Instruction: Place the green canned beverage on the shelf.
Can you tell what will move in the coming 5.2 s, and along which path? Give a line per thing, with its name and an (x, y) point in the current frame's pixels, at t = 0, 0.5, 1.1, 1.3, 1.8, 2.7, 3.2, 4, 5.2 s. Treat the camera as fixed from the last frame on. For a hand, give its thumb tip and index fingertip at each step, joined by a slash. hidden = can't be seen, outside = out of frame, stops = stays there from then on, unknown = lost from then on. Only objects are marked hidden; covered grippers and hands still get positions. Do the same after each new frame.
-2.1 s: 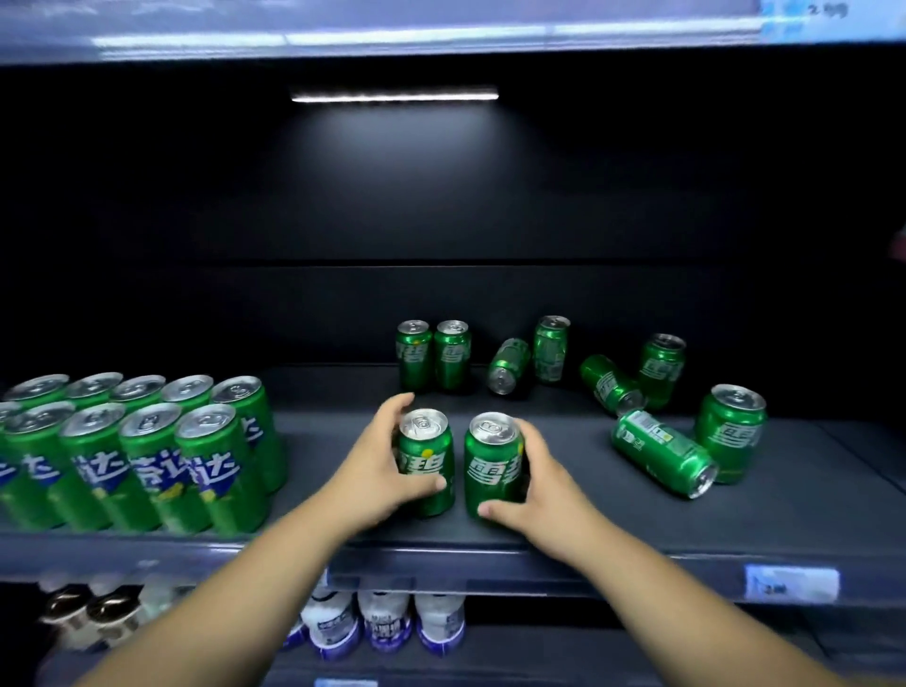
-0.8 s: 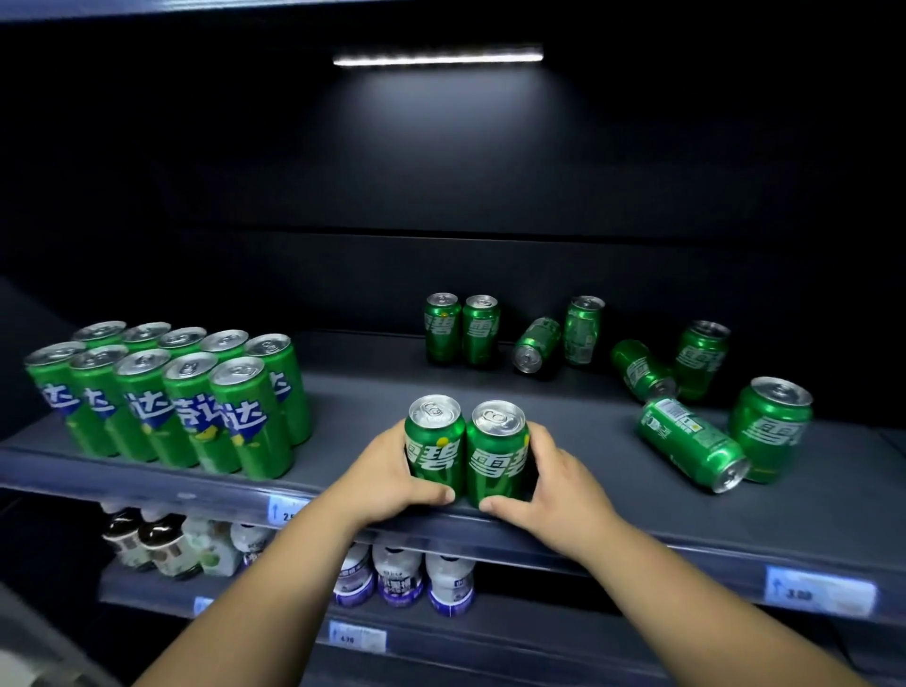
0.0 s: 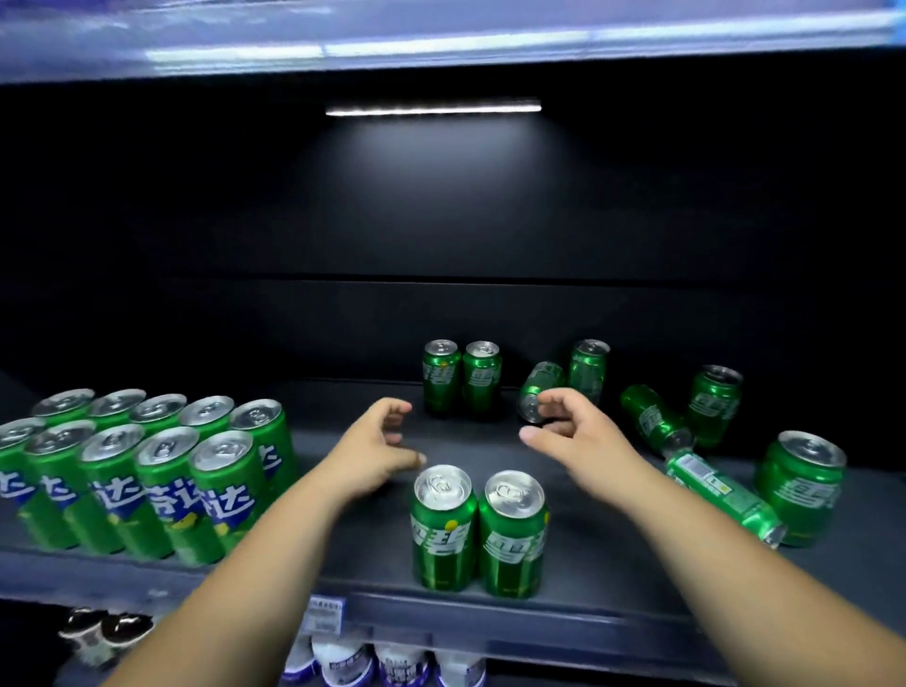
green Sprite can: (440, 375) (443, 363) (448, 398) (452, 428) (457, 450) (456, 453) (460, 460) stops
green Sprite can: (481, 377) (481, 364) (489, 400) (501, 430) (509, 446) (514, 454) (520, 461) stops
green Sprite can: (713, 405) (713, 405) (713, 405) (713, 405) (713, 405) (713, 405) (713, 405) (713, 405) (742, 379)
green Sprite can: (798, 487) (798, 487) (798, 487) (798, 487) (798, 487) (798, 487) (798, 487) (798, 487) (830, 427)
left hand: (429, 467)/(413, 416) (454, 386)/(430, 341) (455, 411)/(440, 367) (458, 444)/(448, 390) (462, 428)/(462, 421) (462, 441)/(463, 439) (493, 432)/(496, 395) (702, 425)/(725, 389) (751, 374)/(770, 320)
right hand: (519, 436)/(532, 405) (470, 392)/(493, 334) (483, 409)/(496, 367) (500, 444)/(508, 391) (499, 443)/(504, 418) (505, 463)/(506, 436) (565, 467)/(568, 423) (807, 491)/(835, 418) (812, 430)/(845, 357)

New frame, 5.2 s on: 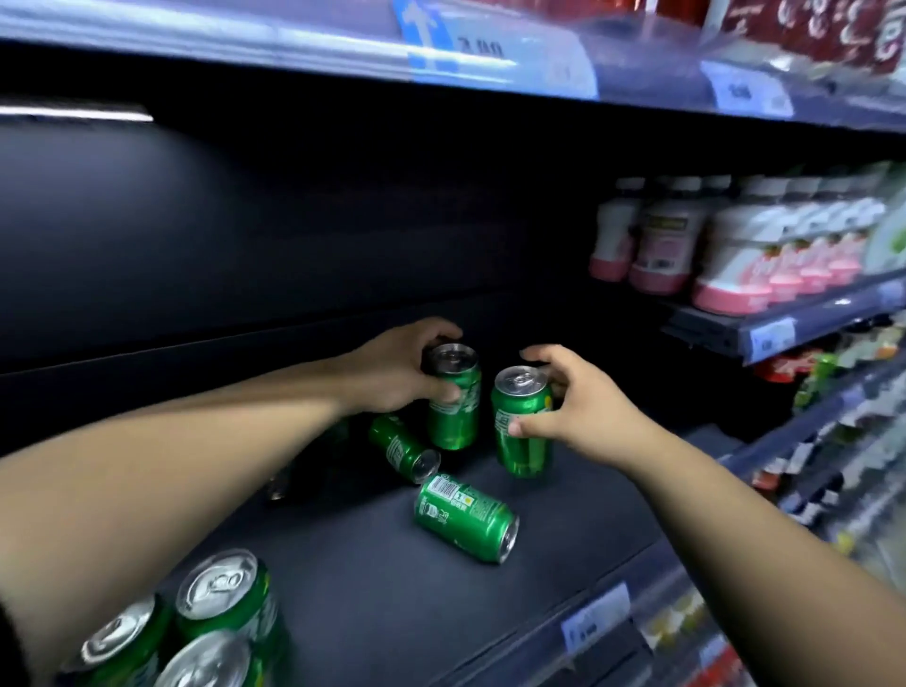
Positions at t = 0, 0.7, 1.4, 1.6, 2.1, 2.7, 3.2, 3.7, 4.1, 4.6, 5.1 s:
green Sprite can: (279, 482) (279, 482) (279, 482) (279, 482) (279, 482) (279, 482) (279, 482) (279, 482) (287, 444) (282, 505) (291, 503)
green Sprite can: (330, 416) (330, 416) (330, 416) (330, 416) (330, 416) (330, 416) (330, 416) (330, 416) (326, 411) (355, 460) (353, 468)
green Sprite can: (453, 397) (316, 588) (314, 559) (313, 555) (311, 554) (309, 559) stops
green Sprite can: (522, 421) (397, 614) (339, 650) (331, 651) (335, 651) (329, 657) (318, 659) stops
green Sprite can: (466, 517) (482, 482) (584, 361) stops
left hand: (456, 393)/(461, 335) (311, 590)/(317, 505) (297, 529)/(308, 522) (291, 527)/(307, 520) (287, 526)/(304, 524) (288, 529)/(301, 532) (304, 483)/(303, 464) (282, 462)/(262, 442) (292, 463)/(269, 441) (294, 464)/(285, 464) (324, 496)/(302, 483)
right hand: (507, 436)/(515, 360) (387, 658)/(368, 533) outside/(335, 631) outside/(343, 615) outside/(334, 550) outside/(326, 550) (392, 546)/(403, 474) (337, 448)/(343, 389) (321, 433)/(328, 381) (370, 470)/(337, 427) (345, 474)/(331, 425)

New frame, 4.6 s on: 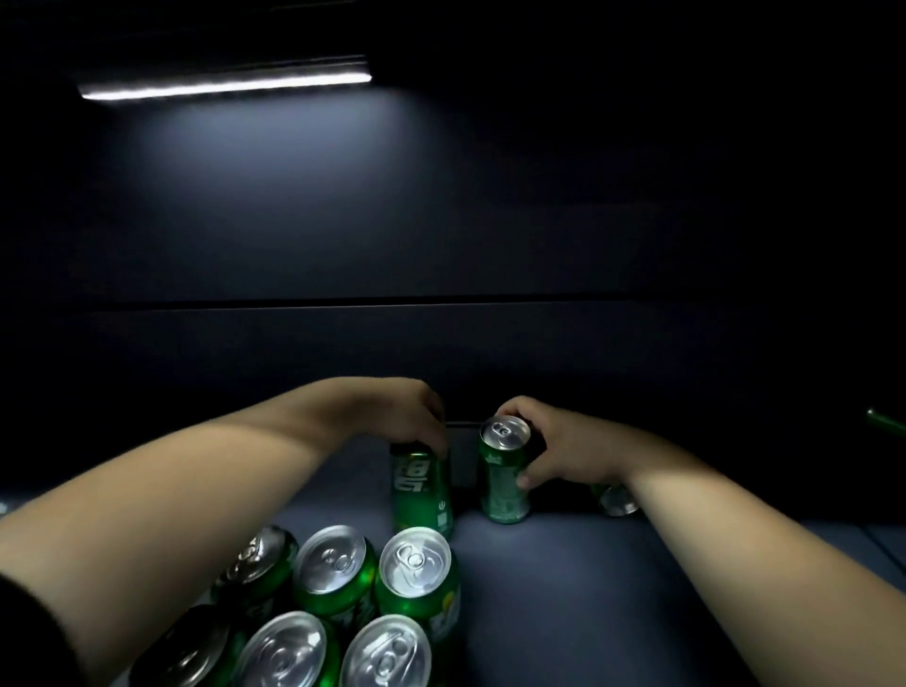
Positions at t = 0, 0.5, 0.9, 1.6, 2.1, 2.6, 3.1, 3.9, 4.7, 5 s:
green Sprite can: (422, 489) (423, 497) (465, 540) (504, 578) (505, 634) (509, 619) (499, 586) (527, 594) stops
green Sprite can: (505, 469) (500, 478) (544, 564) (581, 654) outside outside outside outside stops
green Sprite can: (614, 497) (614, 497) (614, 497) (614, 497) (614, 497) (614, 497) (614, 497) (614, 497) (616, 492) (631, 565)
left hand: (441, 451)/(436, 447) (453, 507)/(441, 477) (505, 504)/(479, 478) (520, 504)/(506, 518) (521, 557)/(525, 555) (512, 551)/(512, 559) (459, 657)/(496, 557) (608, 681)/(569, 507) (601, 656)/(564, 552) (600, 662)/(563, 545)
right hand: (518, 487)/(495, 425) (487, 483)/(488, 422) (585, 580)/(537, 506) (588, 658)/(584, 576) outside/(597, 660) outside/(561, 673) outside/(557, 591) (613, 564)/(660, 490) (629, 523)/(629, 448) (648, 556)/(611, 481)

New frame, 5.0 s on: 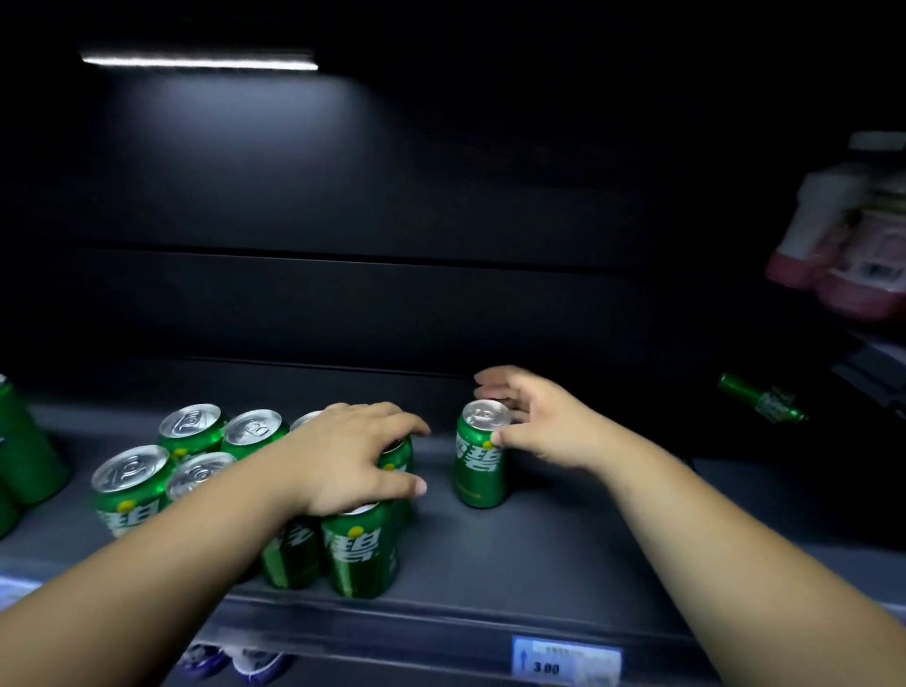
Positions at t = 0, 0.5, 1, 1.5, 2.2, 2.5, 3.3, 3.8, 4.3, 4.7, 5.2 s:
green Sprite can: (483, 453) (464, 463) (440, 473) (442, 458) stops
green Sprite can: (762, 398) (762, 398) (762, 398) (762, 398) (762, 398) (762, 398) (711, 418) (641, 475) (474, 530) (414, 545) (413, 547)
left hand: (423, 484)/(430, 432) (389, 530)/(395, 416) (390, 532)/(397, 417) (384, 532)/(403, 419) (689, 475)/(679, 412) (679, 442)/(662, 394) (678, 465)/(669, 402) (665, 526)/(624, 445) (428, 555)/(429, 428) (382, 578)/(396, 432) (383, 571)/(395, 433)
right hand: (495, 447)/(476, 393) (465, 467)/(465, 416) (434, 483)/(452, 415) (442, 503)/(487, 428) (719, 462)/(736, 421) (741, 433)/(761, 386) (711, 433)/(725, 395) (647, 472)/(656, 423) (470, 527)/(500, 479) (417, 544)/(436, 485) (400, 581)/(432, 511)

